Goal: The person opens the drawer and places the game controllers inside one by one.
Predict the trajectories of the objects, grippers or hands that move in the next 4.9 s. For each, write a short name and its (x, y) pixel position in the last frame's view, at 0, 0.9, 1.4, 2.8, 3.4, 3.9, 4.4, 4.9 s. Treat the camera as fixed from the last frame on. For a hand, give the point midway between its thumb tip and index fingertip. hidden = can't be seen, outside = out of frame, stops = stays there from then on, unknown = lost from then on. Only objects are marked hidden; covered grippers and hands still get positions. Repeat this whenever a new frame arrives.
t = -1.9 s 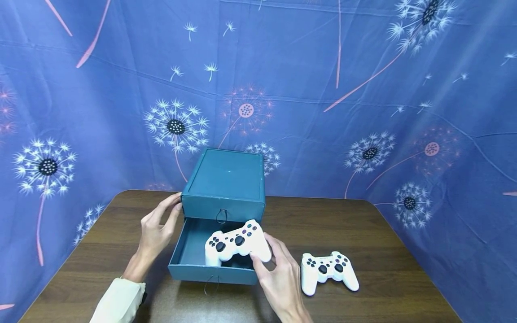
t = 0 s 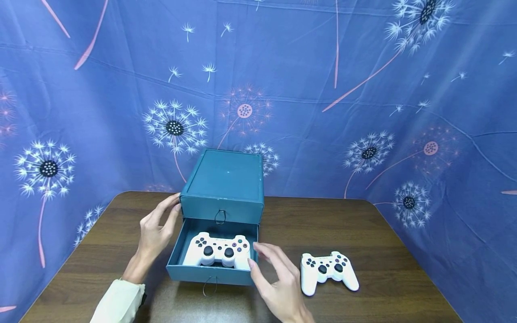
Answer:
right hand: (255, 254) (214, 299) (208, 296) (204, 296) (205, 294) (206, 292) (207, 288) (207, 284)

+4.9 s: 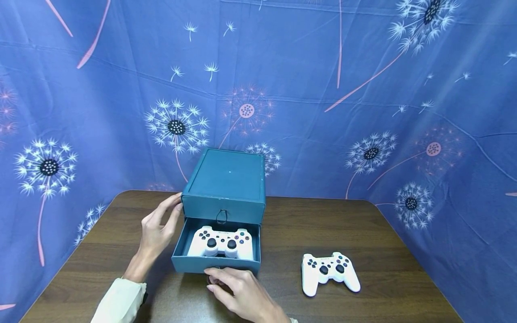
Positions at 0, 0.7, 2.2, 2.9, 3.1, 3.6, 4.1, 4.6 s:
white game controller: (222, 241) (223, 238) (223, 231) (225, 228) (224, 228) (225, 226) stops
teal drawer with loop handle: (217, 257) (218, 254) (219, 246) (220, 243) (220, 241) (220, 238) stops
right hand: (208, 284) (210, 280) (213, 267) (213, 262) (213, 261) (213, 257) (214, 254) (215, 251)

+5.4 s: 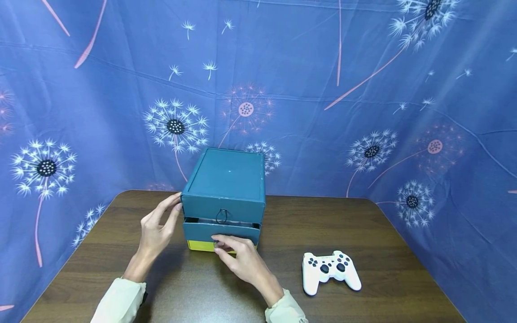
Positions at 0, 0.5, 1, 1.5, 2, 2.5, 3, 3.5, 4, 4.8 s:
right hand: (216, 247) (216, 245) (216, 243) (217, 242) (217, 241) (217, 241) (217, 242) (229, 243) (227, 253) (220, 255)

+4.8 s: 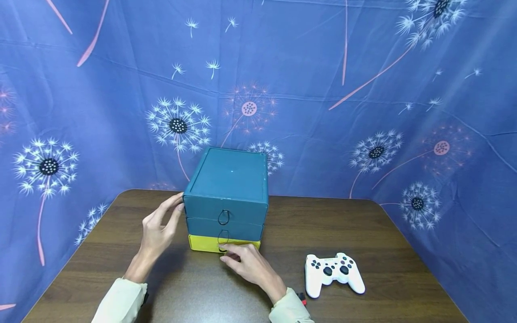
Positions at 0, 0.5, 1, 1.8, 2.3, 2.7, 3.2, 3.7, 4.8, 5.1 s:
yellow drawer with loop handle: (225, 244) (225, 244) (224, 244) (225, 245) (223, 248) (223, 249) (222, 252) (222, 254) (221, 260) (220, 262)
right hand: (222, 256) (220, 254) (220, 254) (220, 257) (219, 262) (219, 266) (218, 271) (217, 276) (216, 288) (217, 293)

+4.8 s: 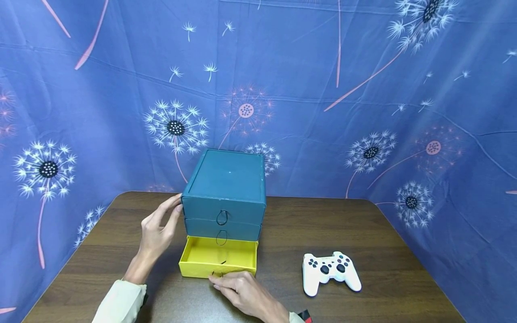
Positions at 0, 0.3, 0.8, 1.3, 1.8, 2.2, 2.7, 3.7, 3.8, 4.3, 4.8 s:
yellow drawer with loop handle: (219, 259) (219, 261) (219, 264) (218, 265) (217, 267) stops
right hand: (215, 287) (216, 292) (216, 295) (214, 301) (213, 304) (213, 307) (213, 310) (225, 313) (229, 313) (247, 309) (264, 302)

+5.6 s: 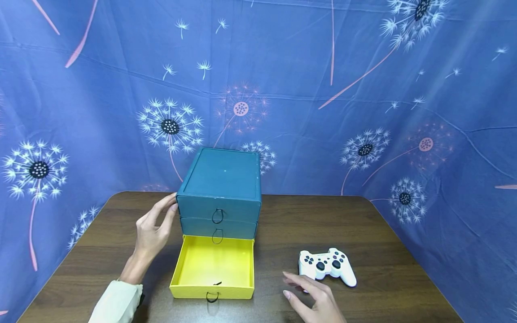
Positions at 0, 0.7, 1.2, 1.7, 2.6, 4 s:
right hand: (289, 287) (315, 281) (335, 278) (352, 275) (357, 271) (349, 270)

